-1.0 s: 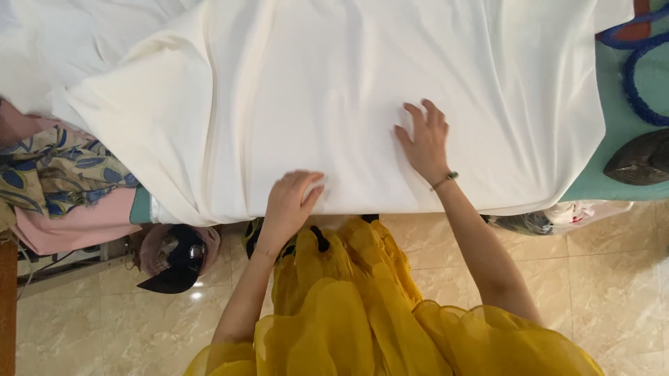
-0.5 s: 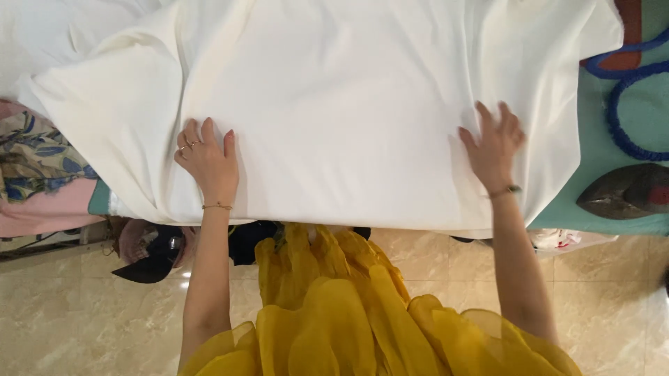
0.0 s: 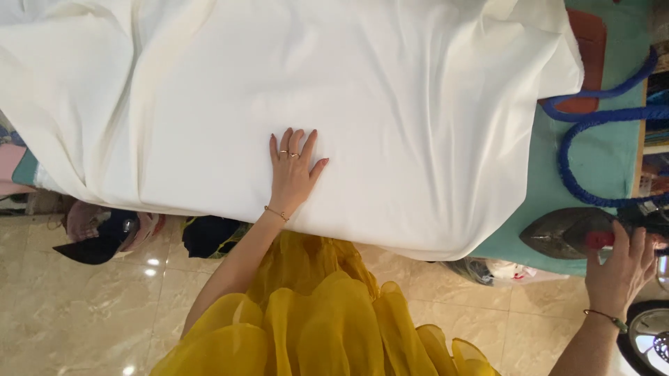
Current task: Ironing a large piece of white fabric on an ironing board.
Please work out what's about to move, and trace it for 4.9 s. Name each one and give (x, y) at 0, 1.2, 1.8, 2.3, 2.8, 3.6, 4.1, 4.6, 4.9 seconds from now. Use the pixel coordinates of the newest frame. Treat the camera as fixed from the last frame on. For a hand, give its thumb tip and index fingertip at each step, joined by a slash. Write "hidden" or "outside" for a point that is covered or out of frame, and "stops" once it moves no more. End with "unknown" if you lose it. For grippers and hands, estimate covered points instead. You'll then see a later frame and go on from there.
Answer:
black steam iron with red handle: (587, 235) (278, 181) (229, 126) (251, 55) (242, 135) (219, 104) (242, 108) (226, 107) (188, 136)
left hand: (326, 158)/(312, 131) (228, 163)/(211, 143) (226, 171)/(206, 151) stops
right hand: (593, 254)/(617, 235) (314, 182)/(328, 158) (276, 131)/(305, 123) (255, 36)/(292, 22) (273, 165)/(305, 153) (248, 97)/(281, 89) (268, 107)/(305, 97) (252, 93)/(289, 72) (248, 155)/(282, 138)

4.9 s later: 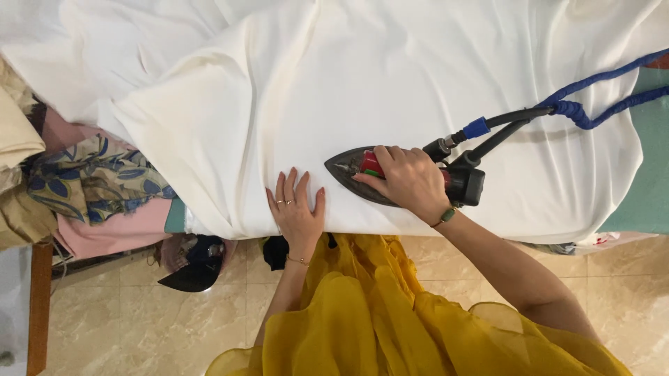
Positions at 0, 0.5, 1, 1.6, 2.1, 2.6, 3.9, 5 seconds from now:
black steam iron with red handle: (397, 178) (390, 84) (401, 179) (400, 109) (398, 101) (397, 100) (393, 120) (396, 110)
left hand: (322, 189)/(306, 175) (323, 189)/(309, 176) (324, 191)/(308, 176) (323, 194)/(308, 180) (321, 197)/(313, 186) (298, 237)/(298, 230) (289, 235)/(246, 233) (301, 238)/(272, 232)
right hand: (356, 176)/(386, 155) (343, 65)/(378, 42) (361, 181)/(387, 156) (359, 92)/(391, 78) (354, 81)/(388, 66) (352, 78)/(388, 65) (350, 106)/(382, 85) (347, 96)/(384, 77)

